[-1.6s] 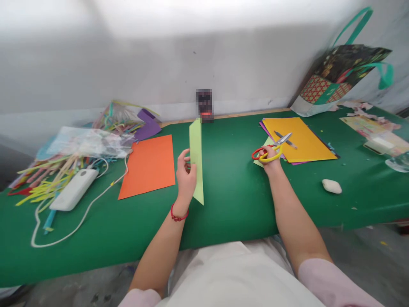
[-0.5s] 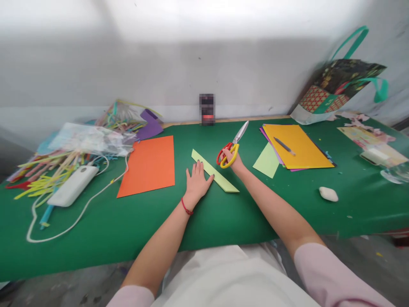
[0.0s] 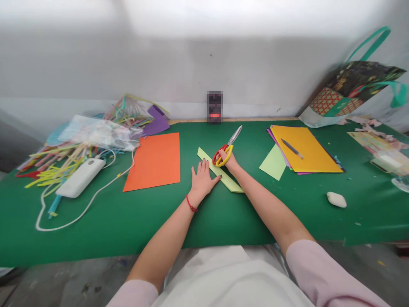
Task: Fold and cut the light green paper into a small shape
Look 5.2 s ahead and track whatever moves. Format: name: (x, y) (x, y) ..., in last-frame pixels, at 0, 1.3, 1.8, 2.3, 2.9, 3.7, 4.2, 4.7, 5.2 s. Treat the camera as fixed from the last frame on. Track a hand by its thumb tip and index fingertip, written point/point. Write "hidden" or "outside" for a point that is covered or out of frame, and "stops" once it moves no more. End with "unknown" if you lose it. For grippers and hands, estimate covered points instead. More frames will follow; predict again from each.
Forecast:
red and yellow handled scissors: (228, 148) (230, 150) (236, 152) (225, 150) (240, 161) (240, 157) (232, 149) (225, 148) (233, 150)
right hand: (218, 152)/(219, 156) (219, 156)/(221, 161) (224, 156)/(226, 161) (215, 155)/(216, 162) (227, 167)/(231, 172) (229, 162)/(231, 167) (221, 154)/(223, 158) (214, 152)/(218, 159) (221, 155)/(223, 161)

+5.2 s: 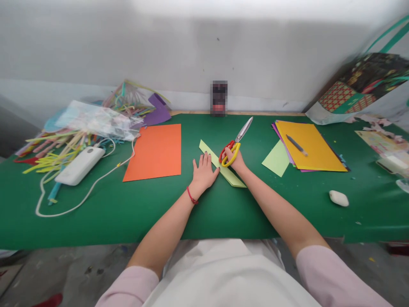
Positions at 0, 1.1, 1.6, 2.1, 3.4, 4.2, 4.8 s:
red and yellow handled scissors: (235, 144) (232, 145) (240, 151) (239, 148) (244, 153) (247, 160) (252, 162)
right hand: (223, 149)/(225, 155) (221, 149)/(224, 154) (228, 156)/(230, 161) (228, 153)/(231, 158) (231, 158)/(235, 162) (233, 164)/(239, 167) (238, 165)/(243, 169)

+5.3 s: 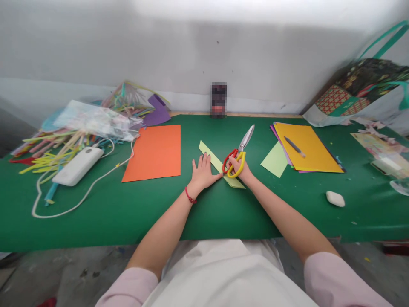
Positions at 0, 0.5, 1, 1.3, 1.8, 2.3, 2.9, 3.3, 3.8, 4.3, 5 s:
red and yellow handled scissors: (239, 153) (239, 161) (247, 167) (247, 154) (237, 146) (244, 153) (257, 165) (250, 160) (262, 173) (266, 175) (246, 148)
left hand: (222, 172)/(210, 155) (216, 167)/(208, 155) (217, 167)/(209, 155) unknown
right hand: (227, 156)/(230, 160) (226, 162)/(231, 165) (233, 171)/(238, 174) (232, 155)/(237, 159) (225, 151)/(228, 155) (232, 156)/(236, 160) (243, 168)/(249, 170) (236, 162)/(242, 164) (247, 175)/(252, 178) (252, 177)/(257, 180) (233, 149)/(239, 156)

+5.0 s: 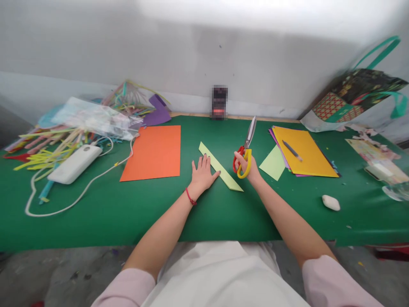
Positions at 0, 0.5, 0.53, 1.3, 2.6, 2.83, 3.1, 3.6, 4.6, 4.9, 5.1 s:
red and yellow handled scissors: (245, 151) (252, 149) (252, 149) (237, 161) (248, 168) (247, 165) (254, 170) (270, 189) (241, 159) (232, 156) (243, 157)
right hand: (232, 151)/(239, 158) (233, 149)/(239, 152) (232, 150)/(238, 152) (223, 159)/(228, 160) (231, 167)/(234, 167) (230, 166)/(233, 166) (235, 171)/(238, 171) (250, 188)/(252, 187) (224, 160)/(230, 160) (219, 156)/(224, 156) (228, 154)/(232, 156)

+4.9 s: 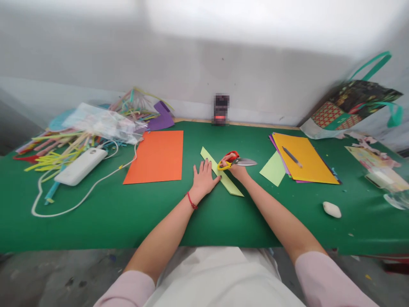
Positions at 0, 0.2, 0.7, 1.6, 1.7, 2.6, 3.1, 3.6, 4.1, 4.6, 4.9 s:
folded light green paper strip: (222, 175) (221, 177) (214, 180) (216, 180) stops
red and yellow handled scissors: (234, 161) (245, 163) (260, 159) (246, 174) (247, 174) (259, 170) (269, 167) (288, 159) (269, 156) (266, 159) (266, 158)
left hand: (220, 176)/(211, 162) (218, 177)/(211, 163) (203, 172)/(217, 168) (216, 181)/(220, 169) (213, 182)/(219, 171) (211, 182)/(218, 173) (210, 182)/(218, 174) (210, 181)/(218, 175) (210, 182)/(216, 174) (211, 182)/(216, 175) (211, 182)/(212, 178)
right hand: (220, 162)/(226, 162) (229, 160)/(233, 162) (241, 154)/(242, 149) (230, 182)/(232, 178) (231, 181)/(233, 178) (241, 172)/(245, 174) (252, 170)/(256, 169) (268, 152)/(268, 153) (264, 161)/(265, 165) (267, 165)/(268, 162) (264, 156)/(260, 154)

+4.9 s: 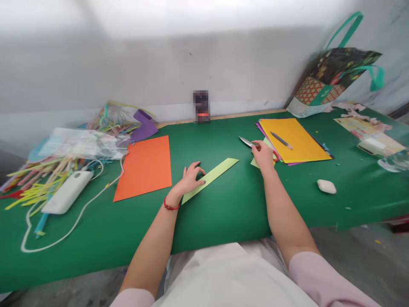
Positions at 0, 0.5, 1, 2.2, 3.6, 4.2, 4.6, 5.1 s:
folded light green paper strip: (210, 177) (207, 169) (215, 160) (224, 156) (206, 161) (206, 158) (206, 158) (208, 163)
left hand: (204, 182)/(205, 178) (201, 172)/(199, 174) (207, 170)/(204, 174) (181, 157)/(199, 152) (197, 157)/(212, 159) (199, 161)/(202, 151) (195, 156)/(202, 150) (199, 158)/(206, 155)
right hand: (252, 146)/(249, 144) (244, 142)/(241, 142) (218, 163)/(208, 165) (237, 143)/(241, 151) (217, 158)/(218, 163) (221, 154)/(219, 158) (232, 145)/(226, 146) (210, 167)/(214, 171)

